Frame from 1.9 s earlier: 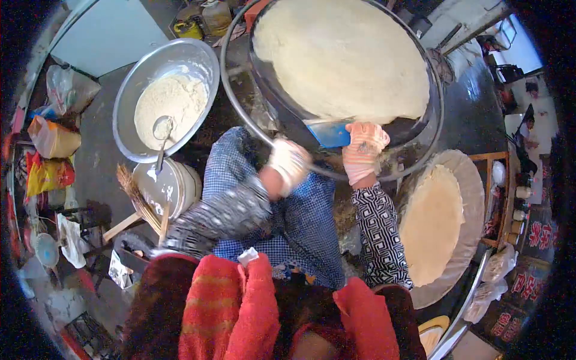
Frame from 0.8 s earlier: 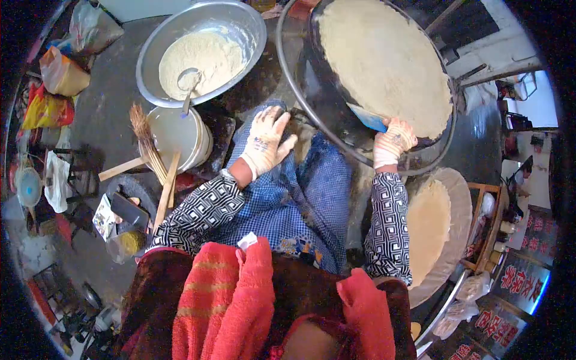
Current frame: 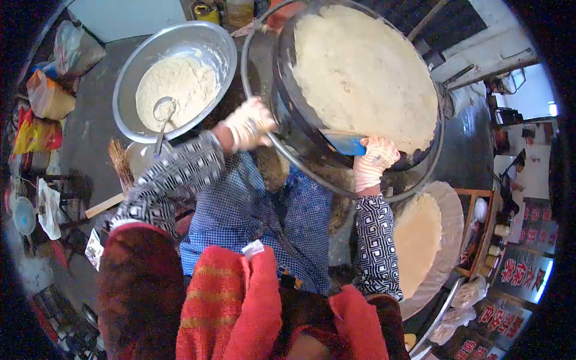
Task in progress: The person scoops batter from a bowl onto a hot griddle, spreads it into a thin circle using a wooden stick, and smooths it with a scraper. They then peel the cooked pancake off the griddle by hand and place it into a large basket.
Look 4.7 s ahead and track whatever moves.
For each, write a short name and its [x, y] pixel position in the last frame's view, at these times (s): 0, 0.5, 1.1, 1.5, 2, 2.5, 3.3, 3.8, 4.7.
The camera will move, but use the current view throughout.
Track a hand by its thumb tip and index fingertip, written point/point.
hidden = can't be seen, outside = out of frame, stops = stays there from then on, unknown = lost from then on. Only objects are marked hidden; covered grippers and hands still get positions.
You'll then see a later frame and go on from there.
blue scraper: [346, 143] [324, 117] [324, 103] [328, 101] [340, 102] [348, 74] [350, 51] [359, 52] [384, 156]
large cooked pancake: [364, 77] [369, 74] [382, 92] [390, 99] [403, 104] [406, 87] [402, 77] [398, 87] [389, 88]
round griddle with metal turning ring: [358, 87] [363, 89] [370, 109] [375, 111] [382, 125] [376, 101] [360, 95] stops
left hand: [268, 148]/[268, 129] [310, 247]/[309, 238] [242, 100]/[242, 75] [305, 200]/[302, 190] [272, 168]/[277, 155] [262, 128]/[265, 110] [277, 175]/[272, 144] [268, 175]/[263, 147] [272, 182]/[269, 154]
right hand: [362, 140]/[364, 142] [348, 131]/[341, 119] [344, 122]/[338, 107] [345, 119]/[342, 110] [350, 112]/[350, 107] [348, 89]/[347, 89] [352, 65]/[350, 66] [359, 62]/[359, 61] [383, 168]/[389, 160]

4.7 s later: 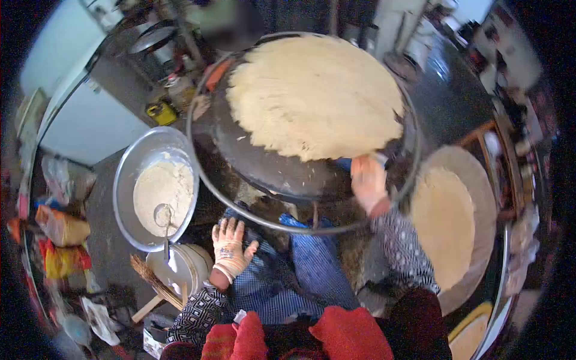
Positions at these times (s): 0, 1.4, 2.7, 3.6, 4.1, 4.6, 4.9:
blue scraper: [346, 163] [417, 323] stops
large cooked pancake: [313, 95] [303, 105] [462, 214] [449, 225] [401, 240] stops
round griddle with metal turning ring: [308, 119] [308, 119] [308, 116] [314, 113] [297, 110] stops
long wooden spreading stick: hidden hidden hidden hidden hidden [190, 320] [171, 296]
flat pale wooden stick: [150, 349] [150, 349] [150, 349] [150, 349] [150, 349] [155, 331] [164, 322]
left hand: [255, 244]/[240, 221] [274, 134]/[259, 113] [274, 220]/[261, 207] [266, 219]/[258, 210] [338, 314]/[330, 301] [181, 335]/[187, 329] [177, 329]/[184, 323]
right hand: [356, 173]/[359, 161] [392, 232]/[387, 226] [497, 179]/[494, 179] [414, 263]/[415, 264] [385, 236]/[389, 223] [184, 315]/[186, 315] [184, 304]/[188, 305]

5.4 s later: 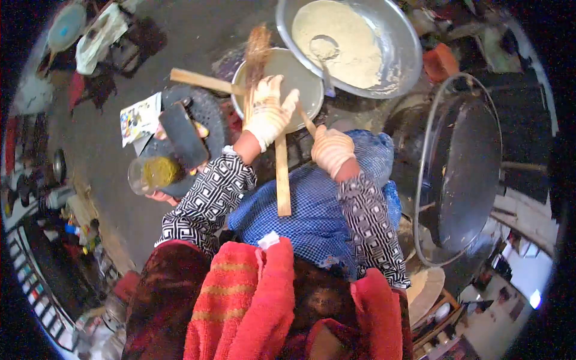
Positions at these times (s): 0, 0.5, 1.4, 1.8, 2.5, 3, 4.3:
long wooden spreading stick: [308, 121] [437, 188] [432, 128] [439, 136] [425, 127] [440, 168] [465, 269]
metal ladle with blue handle: [325, 63] [325, 63] [346, 14] [353, 59] [372, 100] [316, 70] [470, 224]
left hand: [292, 96]/[277, 76] [331, 98]/[332, 92] [335, 28]/[335, 19] [319, 58]/[338, 51] [368, 111]/[360, 120] [309, 92]/[308, 94] [444, 225]/[461, 224]
right hand: [323, 141]/[324, 135] [401, 243]/[402, 233] [386, 181]/[381, 186] [390, 183]/[383, 185] [383, 174]/[380, 177] [391, 216]/[391, 214] [442, 262]/[439, 259]

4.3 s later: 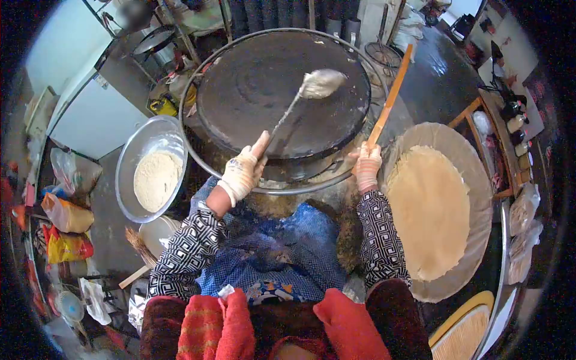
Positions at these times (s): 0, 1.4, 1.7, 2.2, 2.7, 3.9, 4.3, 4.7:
long wooden spreading stick: [390, 101] [263, 147] [296, 134] [302, 123] [288, 130] [305, 118] [305, 116] [301, 131]
metal ladle with blue handle: [292, 108] [161, 211] stops
left hand: [260, 162]/[266, 134] [223, 200]/[218, 182] [264, 205]/[256, 184] [253, 202]/[252, 184] [243, 198]/[239, 181] [255, 203]/[254, 184] [245, 197]/[239, 179] [229, 189]/[223, 172]
right hand: [363, 143]/[362, 146] [304, 182]/[313, 183] [321, 168]/[330, 170] [329, 161]/[339, 165] [327, 166]/[336, 170] [329, 162]/[340, 164] [335, 159]/[342, 163] [330, 168]/[340, 170]

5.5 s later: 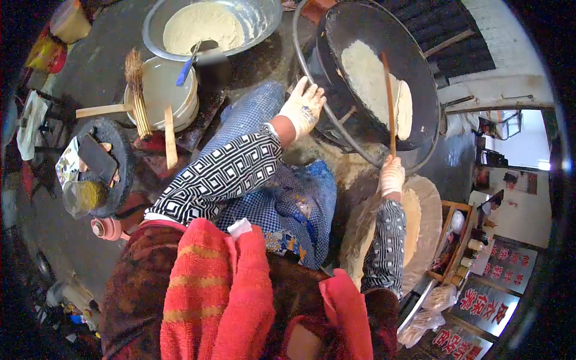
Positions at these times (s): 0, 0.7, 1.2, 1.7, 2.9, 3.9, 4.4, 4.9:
round griddle with metal turning ring: [375, 77] [380, 76] [384, 75] [388, 78] [405, 86] [396, 81] [392, 78] [397, 79]
long wooden spreading stick: [391, 108] [401, 116] [394, 107] [405, 121] [401, 124] [408, 119] [389, 111] [391, 104]

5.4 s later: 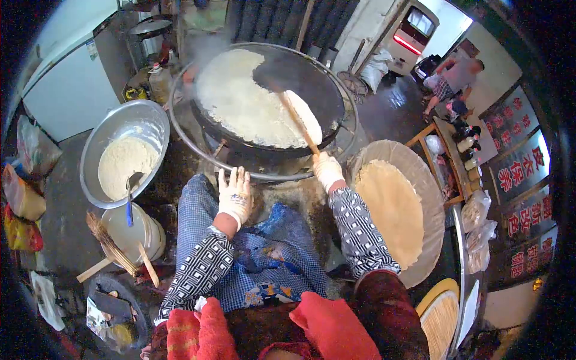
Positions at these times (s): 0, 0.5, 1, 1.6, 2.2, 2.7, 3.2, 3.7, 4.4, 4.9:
round griddle with metal turning ring: [267, 101] [271, 103] [264, 105] [258, 107] [260, 106] [265, 107] [259, 109] [251, 113] [248, 121] [249, 121]
long wooden spreading stick: [299, 124] [309, 124] [283, 128] [278, 126] [282, 126] [302, 124] [301, 124] [295, 117] [276, 132] [299, 117]
left hand: [251, 195]/[246, 171] [232, 189]/[227, 166] [216, 179]/[210, 158] [237, 185]/[237, 169] [213, 171]/[209, 156] [242, 191]/[235, 168] [224, 181]/[216, 160] [218, 168]/[211, 156] [237, 184]/[236, 169] [219, 173]/[218, 161]

